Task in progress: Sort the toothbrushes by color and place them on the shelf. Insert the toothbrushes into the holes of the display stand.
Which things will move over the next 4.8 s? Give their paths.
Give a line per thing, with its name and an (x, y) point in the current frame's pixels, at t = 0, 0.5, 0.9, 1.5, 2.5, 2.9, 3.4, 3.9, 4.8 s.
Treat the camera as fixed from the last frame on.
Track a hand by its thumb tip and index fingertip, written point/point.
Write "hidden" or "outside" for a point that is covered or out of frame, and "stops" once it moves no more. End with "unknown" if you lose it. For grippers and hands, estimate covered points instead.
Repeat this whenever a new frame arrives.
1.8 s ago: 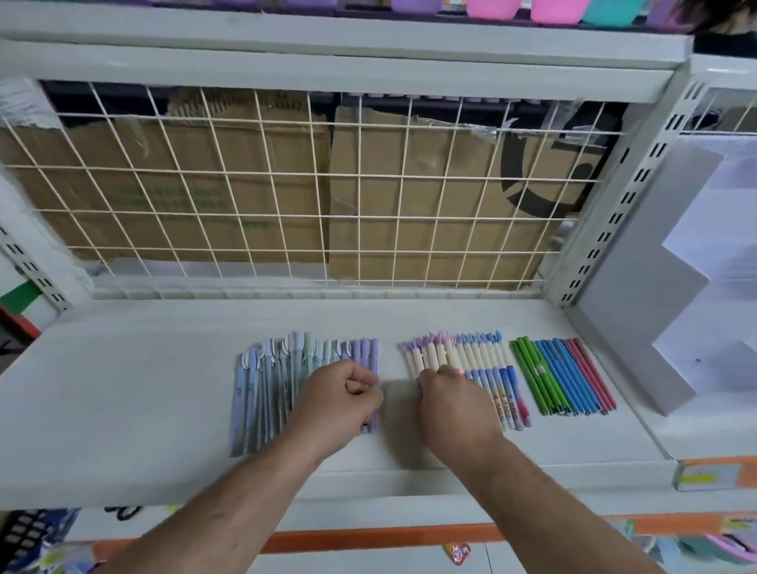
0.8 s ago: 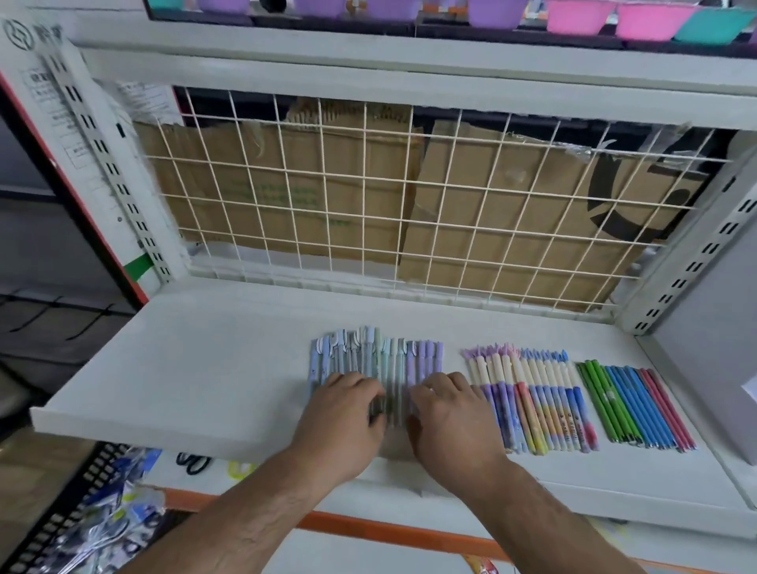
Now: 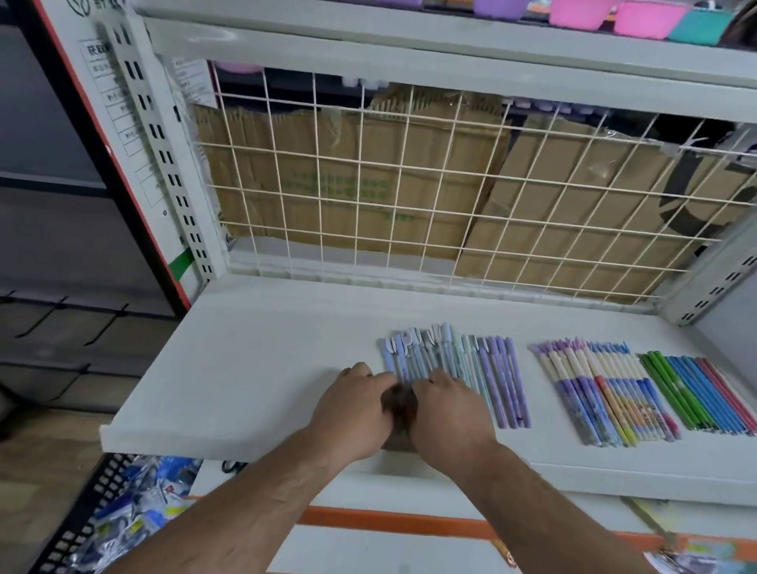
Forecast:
lavender-blue toothbrush: (389, 369) (352, 355) (369, 365) (464, 344) outside outside outside outside outside
lavender-blue toothbrush: (403, 369) (395, 372) (400, 367) (489, 348) outside outside outside outside outside
left hand: (389, 401)/(399, 392) (374, 375)/(358, 355) (360, 373)/(359, 383) (459, 340)/(458, 343) outside outside outside outside outside
right hand: (415, 400)/(413, 397) (412, 394)/(404, 387) (404, 386)/(404, 387) (499, 359)/(492, 354) outside outside outside outside outside

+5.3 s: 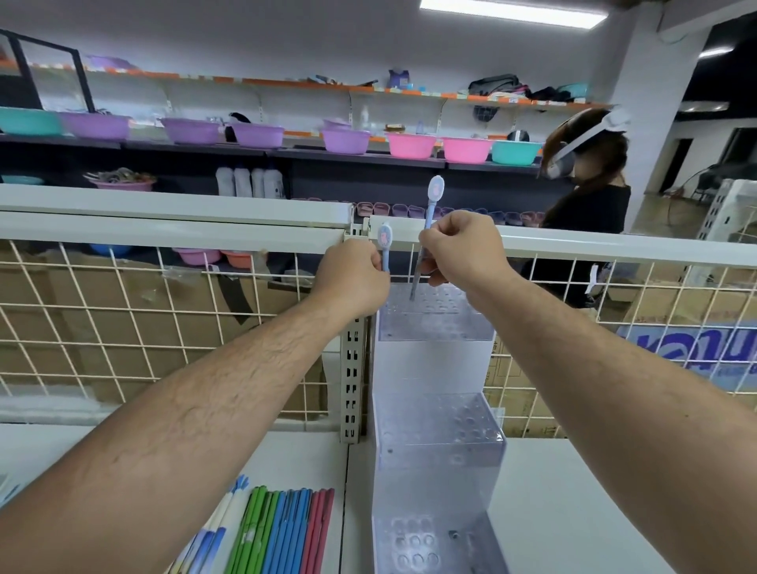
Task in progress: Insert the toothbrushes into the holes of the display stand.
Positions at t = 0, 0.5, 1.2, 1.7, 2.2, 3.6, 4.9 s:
lavender-blue toothbrush: (423, 238) (408, 233) (401, 260) (398, 273) (395, 275) stops
left hand: (376, 275)/(381, 282) (388, 274)/(386, 284) (387, 274)/(382, 287) (386, 273)/(380, 284) (375, 275)/(379, 282) (322, 325)/(318, 334) outside
right hand: (429, 232)/(427, 241) (412, 231)/(412, 233) (400, 264)/(407, 270) (395, 278)/(408, 281) (386, 277)/(398, 282) (349, 320)/(357, 305) outside

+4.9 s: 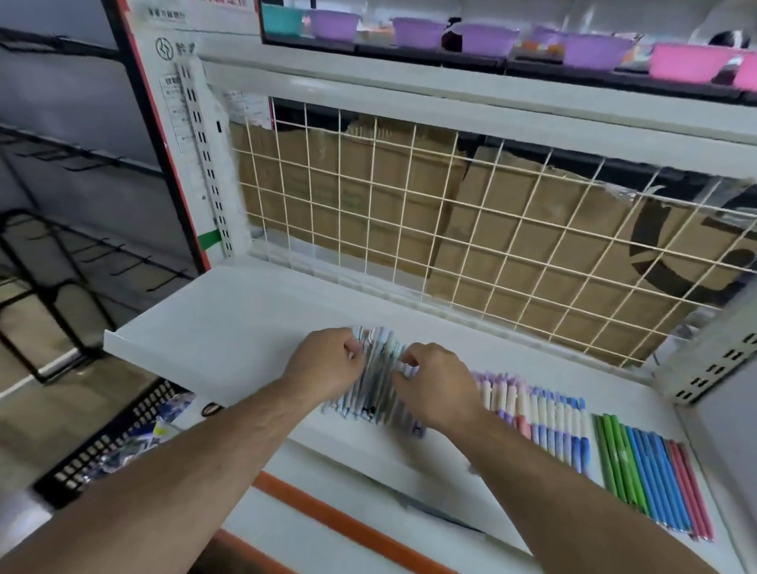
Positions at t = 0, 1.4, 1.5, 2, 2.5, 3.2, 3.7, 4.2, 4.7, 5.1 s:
pale gray toothbrush: hidden (324, 359) (322, 358) (324, 329) (464, 366) outside outside outside outside outside
pale blue toothbrush: hidden (321, 362) (319, 362) (342, 341) (473, 362) outside outside outside outside outside
pale blue toothbrush: hidden (325, 361) (324, 362) (345, 342) (476, 367) outside outside outside outside outside
left hand: (357, 353)/(357, 356) (321, 352)/(315, 357) (322, 353)/(316, 357) (347, 337)/(342, 343) (476, 367)/(476, 367) outside outside outside outside outside
right hand: (401, 369)/(403, 364) (328, 373)/(324, 377) (317, 373)/(318, 379) (349, 347)/(339, 342) (481, 382)/(472, 375) outside outside outside outside outside

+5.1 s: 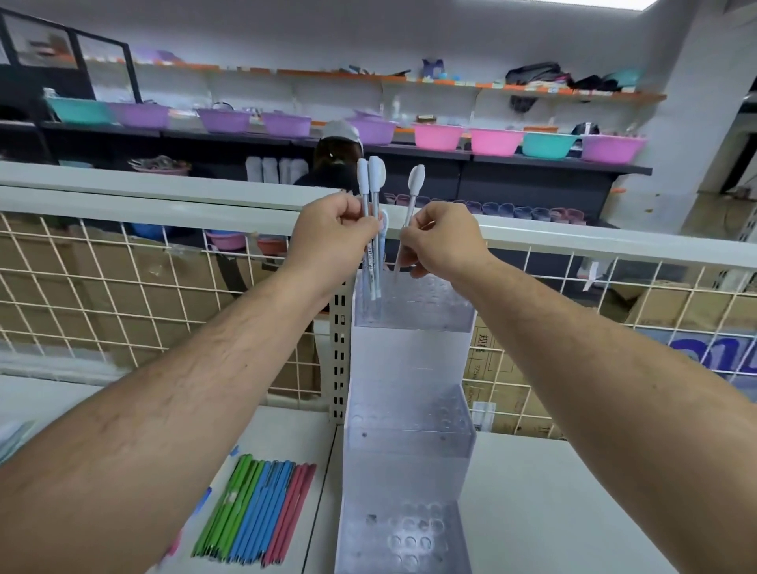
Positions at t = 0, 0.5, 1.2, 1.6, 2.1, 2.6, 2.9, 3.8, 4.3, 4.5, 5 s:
pale gray toothbrush: (406, 221) (392, 246) (390, 257) (384, 267) stops
pale blue toothbrush: (368, 228) (364, 229) (366, 229) (366, 229) (360, 228) (365, 260) (367, 263) (368, 262) (381, 263) stops
pale blue toothbrush: (377, 226) (373, 227) (375, 227) (376, 227) (392, 223) (395, 226) (392, 229) (389, 248) (400, 254) (396, 256) (395, 267)
left hand: (375, 218)/(378, 218) (374, 216)/(375, 215) (371, 218)/(378, 217) (374, 218)/(378, 217) (364, 213)/(371, 203) (369, 260)/(361, 253) (370, 260)/(362, 264) (366, 260)/(360, 266) (381, 262)/(374, 268) (377, 263)/(370, 269) (378, 264)/(373, 275)
right hand: (410, 234)/(408, 240) (398, 258)/(401, 262) (398, 272)/(403, 277) (390, 245)/(396, 254) (388, 222)/(392, 238) (389, 223)/(400, 226) (387, 223)/(395, 229) (384, 244)/(391, 249) (394, 253)/(401, 259) (392, 257)/(400, 262) (388, 259)/(395, 270)

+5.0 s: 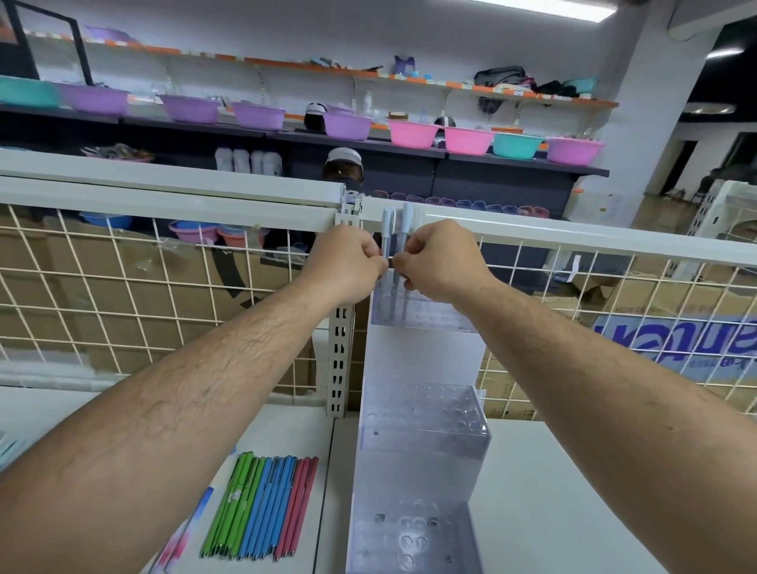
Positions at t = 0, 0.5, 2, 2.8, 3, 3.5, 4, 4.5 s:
left hand: (386, 257)/(382, 268) (384, 255)/(384, 268) (368, 263)/(375, 258) (387, 258)/(385, 265) (379, 259)/(383, 267) (362, 269)/(369, 270) (374, 270)/(374, 270) (365, 278)/(368, 278)

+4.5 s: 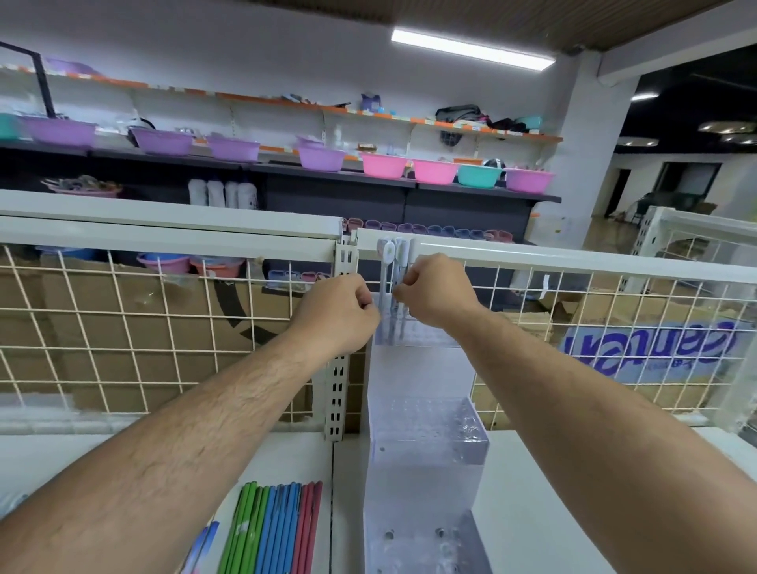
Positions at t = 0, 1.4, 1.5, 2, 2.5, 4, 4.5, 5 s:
bunch of pastel toothbrushes: hidden hidden hidden outside outside outside (163, 479) (362, 445)
left hand: (369, 303)/(372, 303) (235, 544)/(236, 493) (178, 564)/(186, 515) outside outside outside (198, 487)/(204, 489) (361, 419)/(396, 418)
right hand: (396, 286)/(401, 295) (264, 541)/(277, 483) (212, 557)/(226, 499) outside outside outside (153, 540)/(156, 544) (353, 472)/(364, 451)

